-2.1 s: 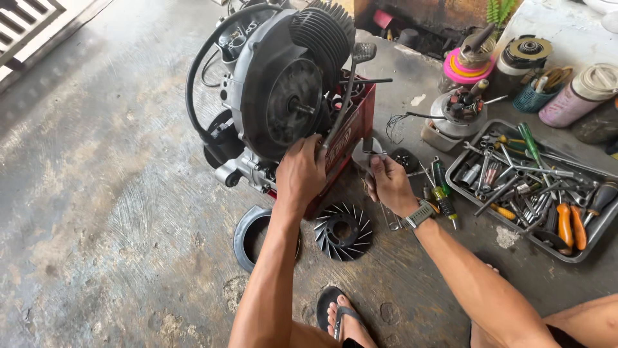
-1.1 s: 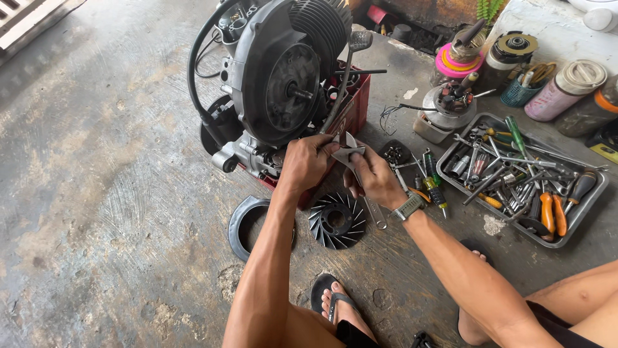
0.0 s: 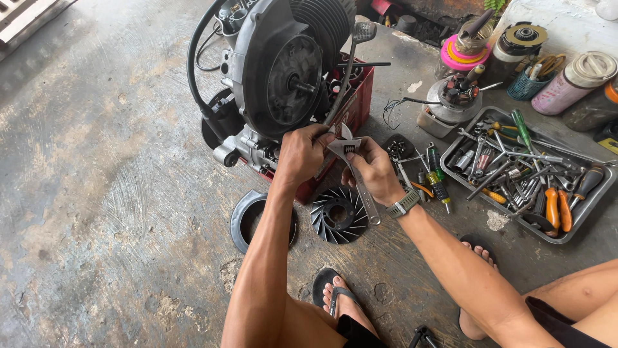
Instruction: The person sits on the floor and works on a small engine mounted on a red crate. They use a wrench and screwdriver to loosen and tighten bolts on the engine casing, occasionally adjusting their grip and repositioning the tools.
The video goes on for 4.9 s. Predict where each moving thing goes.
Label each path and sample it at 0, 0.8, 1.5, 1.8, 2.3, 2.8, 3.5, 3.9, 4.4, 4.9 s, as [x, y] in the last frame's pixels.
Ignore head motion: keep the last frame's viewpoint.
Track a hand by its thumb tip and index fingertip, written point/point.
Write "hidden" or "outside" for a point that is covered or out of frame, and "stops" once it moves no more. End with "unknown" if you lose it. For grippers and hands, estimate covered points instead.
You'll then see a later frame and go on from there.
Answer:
silver adjustable wrench: [356, 172] [357, 175] [354, 174] [354, 173] [352, 148] [354, 153] [350, 171] stops
left hand: [333, 130]/[332, 127] [335, 132]/[333, 128] [330, 130]/[329, 127] [328, 131]/[327, 127] [322, 115]/[318, 106] [332, 135]/[322, 116] [339, 141]/[335, 131] [338, 138]/[334, 129] stops

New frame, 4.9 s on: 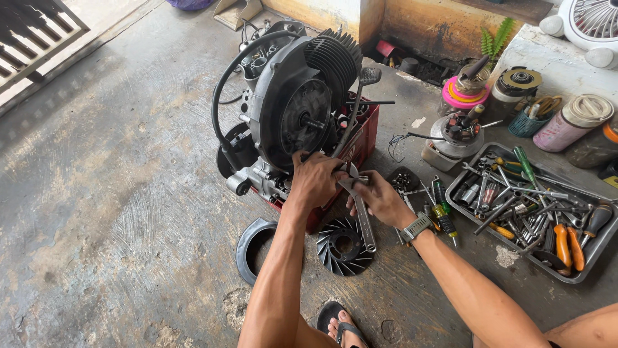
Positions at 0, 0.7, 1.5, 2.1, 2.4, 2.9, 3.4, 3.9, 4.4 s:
silver adjustable wrench: [359, 205] [362, 203] [361, 201] [362, 185] [361, 180] stops
left hand: [347, 171]/[343, 164] [347, 168]/[344, 162] [350, 165]/[344, 157] [320, 167]/[320, 140] [319, 157]/[319, 139] stops

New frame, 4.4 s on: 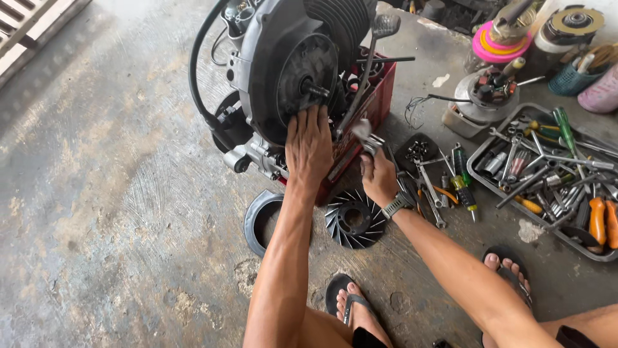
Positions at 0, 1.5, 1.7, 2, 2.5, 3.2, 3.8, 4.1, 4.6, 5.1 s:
silver adjustable wrench: [375, 151] [353, 160] [359, 157] [356, 157] [361, 158] [356, 155] [427, 162] [457, 168] [452, 177] [451, 185]
left hand: [321, 129]/[322, 107] [324, 135]/[323, 109] [324, 137]/[323, 109] [321, 136]/[324, 110] [321, 133]/[323, 108] [319, 132]/[324, 110] [381, 156]/[384, 133] [395, 163]/[394, 150] [394, 171]/[392, 161] [379, 172]/[378, 165]
right hand: [365, 155]/[364, 157] [349, 161]/[343, 165] [349, 160]/[343, 163] [351, 156]/[345, 163] [357, 156]/[349, 165] [353, 153]/[345, 160] [416, 169]/[415, 167] [454, 169]/[459, 164] [447, 183]/[453, 175] [444, 186]/[450, 182]

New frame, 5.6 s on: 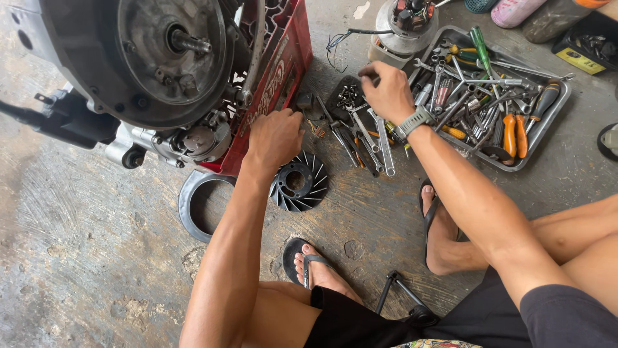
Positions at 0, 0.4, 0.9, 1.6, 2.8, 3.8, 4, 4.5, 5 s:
small metal bolt: hidden hidden hidden [276, 140] [243, 121] [229, 102] [231, 103] [229, 106] hidden
left hand: [303, 130]/[296, 126] [322, 121]/[317, 114] [330, 102]/[328, 85] [272, 142]/[271, 134] [239, 120]/[235, 112] [229, 107]/[225, 85] [220, 99]/[222, 99] [230, 106]/[226, 100] [235, 110]/[233, 111]
right hand: [363, 79]/[360, 73] [340, 94]/[340, 89] [332, 88]/[336, 80] [284, 138]/[281, 136] [248, 128]/[244, 118] [243, 111]/[239, 103] [247, 111]/[240, 103] [259, 113]/[255, 106] [258, 111]/[256, 103]

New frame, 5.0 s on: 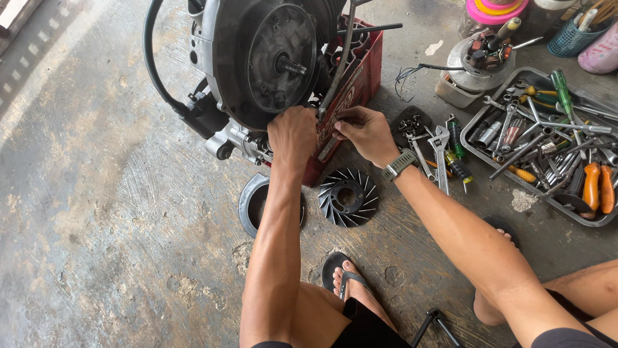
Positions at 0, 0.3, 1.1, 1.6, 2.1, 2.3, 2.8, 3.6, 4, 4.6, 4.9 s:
right hand: [336, 124]/[335, 117] [339, 124]/[341, 117] [332, 122]/[333, 117] [330, 125]/[327, 118] [326, 121]/[322, 113] [328, 123]/[324, 115] [325, 122]/[321, 117] [325, 111]/[319, 126] [325, 108]/[321, 128] [326, 113]/[325, 115] [328, 121]/[325, 116]

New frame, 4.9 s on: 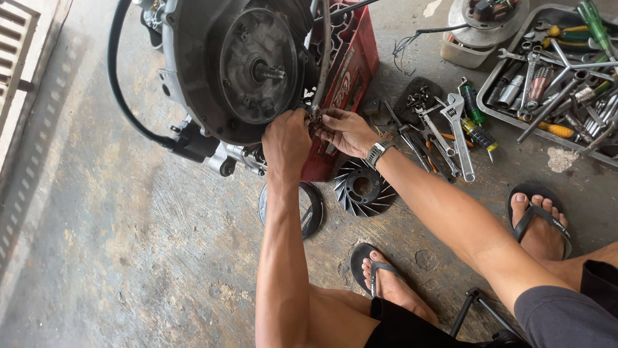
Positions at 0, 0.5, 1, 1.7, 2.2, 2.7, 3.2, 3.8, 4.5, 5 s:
left hand: [306, 124]/[304, 120] [299, 153]/[311, 141] [303, 156]/[310, 148] [304, 152]/[309, 150] [302, 152]/[310, 139] [303, 153]/[310, 123] stops
right hand: [322, 117]/[319, 113] [323, 122]/[316, 117] [321, 118]/[315, 119] [320, 110]/[315, 123] [325, 112]/[322, 126] [326, 112]/[319, 127] stops

